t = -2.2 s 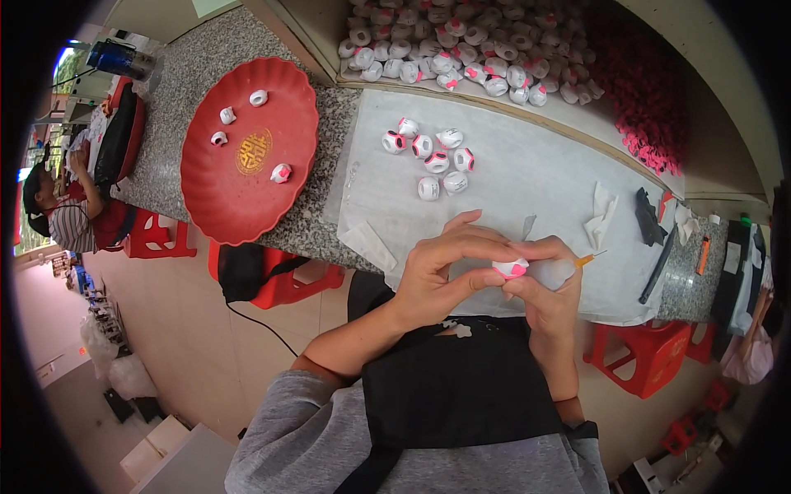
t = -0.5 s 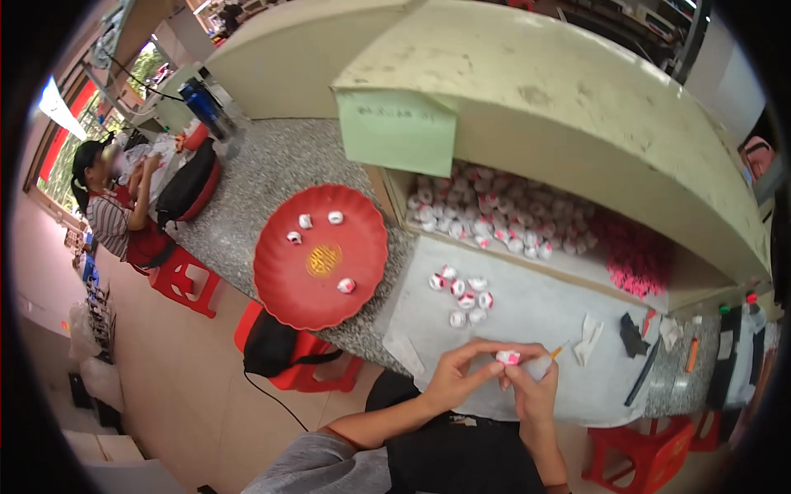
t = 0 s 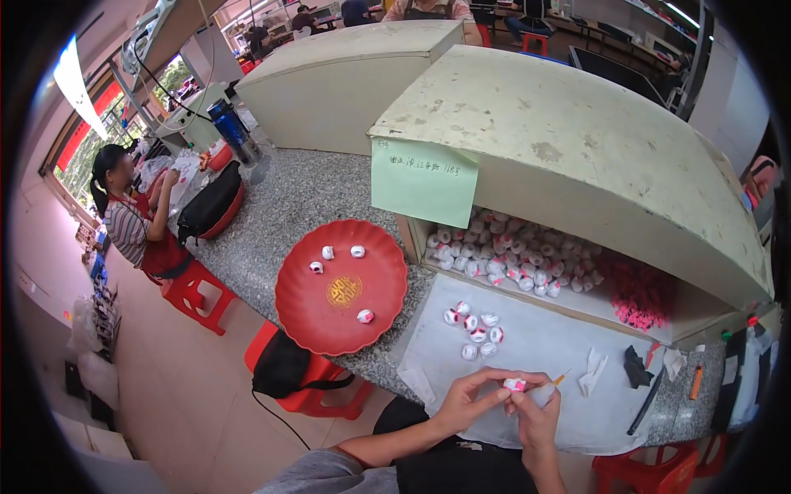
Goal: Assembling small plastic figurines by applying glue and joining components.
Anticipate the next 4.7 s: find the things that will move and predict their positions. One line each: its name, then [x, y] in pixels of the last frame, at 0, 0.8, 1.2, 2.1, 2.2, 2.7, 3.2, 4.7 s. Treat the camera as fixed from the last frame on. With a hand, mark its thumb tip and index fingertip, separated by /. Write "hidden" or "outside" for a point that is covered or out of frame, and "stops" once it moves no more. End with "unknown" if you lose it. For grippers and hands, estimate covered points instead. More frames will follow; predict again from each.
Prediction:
translucent glue bottle with orange nozzle: [543, 394] [543, 398] [544, 399] [538, 410] [538, 409] [538, 408] [530, 408] [563, 409]
left hand: [505, 393]/[516, 375] [506, 399]/[516, 382] [504, 397]/[513, 379] [498, 404]/[506, 389] [499, 404]/[507, 388] [496, 387]/[507, 387] [493, 372]/[498, 386] [472, 342]/[475, 316]
right hand: [515, 394]/[520, 378] [517, 397]/[521, 381] [516, 394]/[520, 376] [507, 408]/[515, 387] [508, 408]/[515, 386] [507, 408]/[513, 381] [505, 398]/[515, 380] [541, 402]/[550, 390]

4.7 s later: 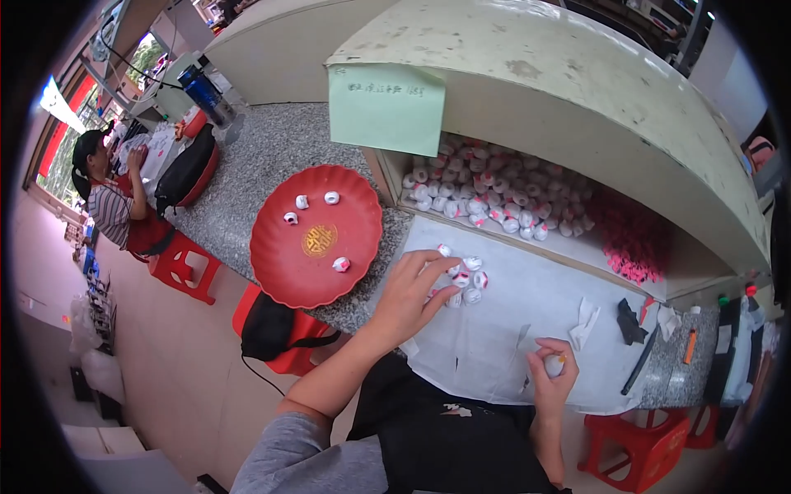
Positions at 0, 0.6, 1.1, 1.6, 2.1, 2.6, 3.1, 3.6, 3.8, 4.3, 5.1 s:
translucent glue bottle with orange nozzle: [554, 364] [570, 372] [566, 377] [562, 362] [585, 364] [562, 385] [557, 387] stops
white and pink figurine: hidden hidden hidden [557, 266] [503, 329] [505, 337] [507, 339] stops
left hand: [453, 290]/[454, 261] [599, 186]/[600, 175] [611, 215]/[612, 212] [555, 278]/[563, 263] [498, 342]/[504, 315] [501, 354]/[505, 322] [503, 355]/[509, 325] [503, 356]/[508, 326] [504, 357]/[509, 327] [505, 360]/[512, 329] [507, 361]/[518, 334]
right hand: [529, 355]/[539, 343] [550, 363]/[559, 354] [545, 367]/[556, 358] [553, 371]/[571, 350] [573, 371]/[588, 354] [536, 401]/[580, 379] [540, 399]/[575, 382] [535, 403]/[573, 386] [536, 401]/[577, 389] [529, 405]/[573, 391] [533, 398]/[572, 389]

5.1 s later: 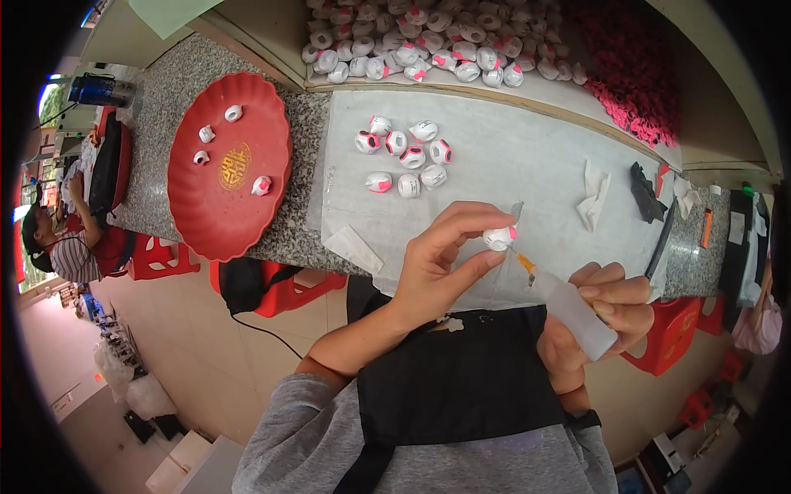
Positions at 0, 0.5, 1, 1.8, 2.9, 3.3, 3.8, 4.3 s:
translucent glue bottle with orange nozzle: [576, 316] [635, 131] [601, 83] [555, 215] [550, 249] [534, 261] [544, 258] [543, 261]
white and pink figurine: [499, 237] [452, 211] [452, 211] [489, 229] [491, 239] [490, 245] [497, 255] [495, 260]
small pink and black plastic piece: hidden hidden hidden [508, 213] [492, 247] [488, 257] hidden hidden
left hand: [497, 262]/[506, 223] [456, 237]/[447, 188] [455, 235]/[447, 189] [491, 254]/[492, 207] [488, 258]/[492, 225] [479, 264]/[486, 227] [487, 272]/[497, 241] [485, 276]/[495, 244]
right hand: [542, 331]/[598, 314] [614, 130]/[620, 109] [589, 83]/[594, 56] [510, 217]/[520, 196] [509, 249]/[515, 243] [488, 267]/[503, 228] [496, 271]/[502, 235] [495, 273]/[498, 239]

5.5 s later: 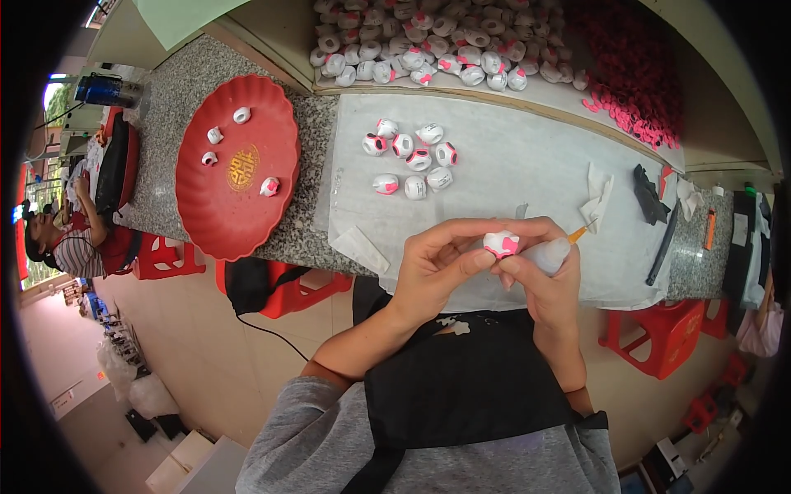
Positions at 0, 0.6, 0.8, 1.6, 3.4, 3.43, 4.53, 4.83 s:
translucent glue bottle with orange nozzle: [549, 254] [551, 250] [580, 246] [554, 270] [606, 261] [608, 261] [592, 296] [580, 308]
white and pink figurine: [501, 243] [509, 238] [500, 229] hidden [348, 147] stops
crumpled white tissue: [597, 198] [597, 198] [597, 198] [506, 230] [593, 200] stops
left hand: [489, 260]/[501, 226] [494, 252]/[503, 222] [483, 236]/[495, 211] [495, 253]/[493, 227] [575, 81]/[582, 73] [577, 82]/[583, 73] [486, 250]/[487, 210] [486, 258]/[486, 211]
right hand: [506, 259]/[506, 224] [504, 257]/[509, 221] [538, 247]/[546, 211] [523, 254]/[530, 244] [574, 260]/[588, 216] [580, 260]/[594, 217] [581, 323]/[618, 273] [555, 336]/[603, 295]

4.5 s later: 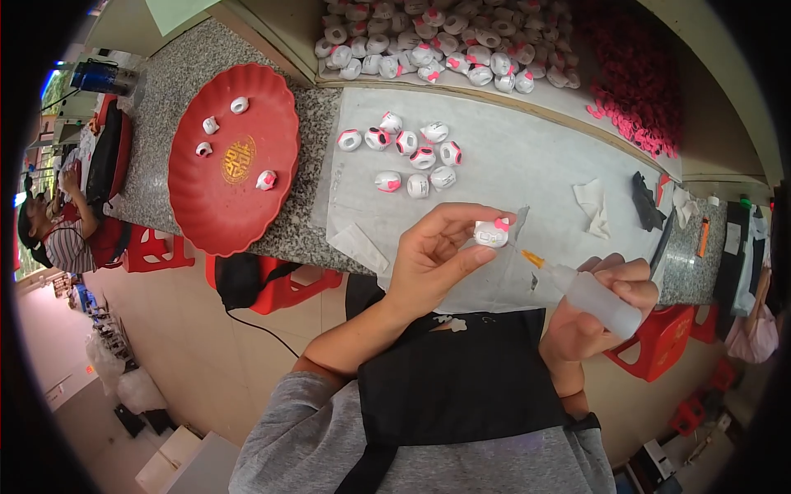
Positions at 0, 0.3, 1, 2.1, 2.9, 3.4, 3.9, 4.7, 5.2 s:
translucent glue bottle with orange nozzle: [596, 300] [584, 312] [578, 317] [577, 324] [568, 323] [613, 285] [609, 135] [565, 231] [566, 257]
white and pink figurine: [492, 232] [494, 237] [496, 238] [500, 242] [501, 246] [474, 223] [459, 213] [499, 242] [504, 243]
small pink and black plastic piece: hidden hidden hidden hidden hidden hidden hidden [516, 222] [506, 256]
left hand: [490, 252]/[492, 212] [489, 260]/[491, 213] [492, 261]/[494, 213] [496, 266]/[500, 215] [498, 270]/[510, 227] [477, 250]/[477, 197] [464, 237]/[455, 184] [498, 266]/[500, 219] [493, 258]/[504, 229]
right hand: [586, 327]/[620, 278] [560, 339]/[606, 299] [529, 342]/[599, 305] [544, 348]/[595, 313] [531, 350]/[587, 316] [595, 287]/[628, 271] [598, 136]/[609, 121] [525, 229]/[532, 225] [521, 262]/[531, 254]

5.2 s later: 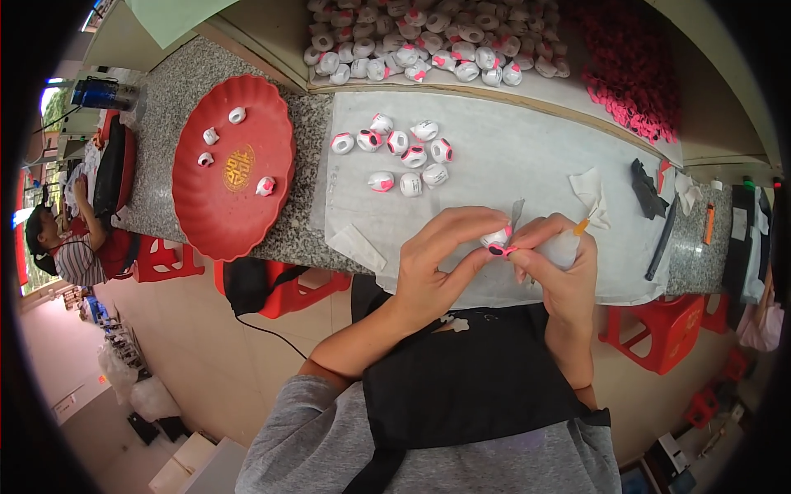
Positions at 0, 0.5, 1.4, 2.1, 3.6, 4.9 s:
translucent glue bottle with orange nozzle: [561, 248] [548, 251] [546, 257] [546, 250] [537, 248] [602, 243]
white and pink figurine: [497, 237] [487, 236] [502, 259] [501, 258] [493, 242] [380, 159]
small pink and black plastic piece: [499, 249] [486, 247] hidden hidden [493, 251] [379, 163]
left hand: [487, 252]/[496, 222] [487, 259]/[490, 224] [492, 274]/[503, 247] [495, 275]/[501, 247] [486, 257]/[490, 227] [530, 187]/[536, 153]
right hand: [515, 256]/[525, 247] [503, 253]/[516, 235] [502, 276]/[509, 243] [504, 275]/[510, 241] [501, 257]/[502, 224] [610, 255]/[606, 212]

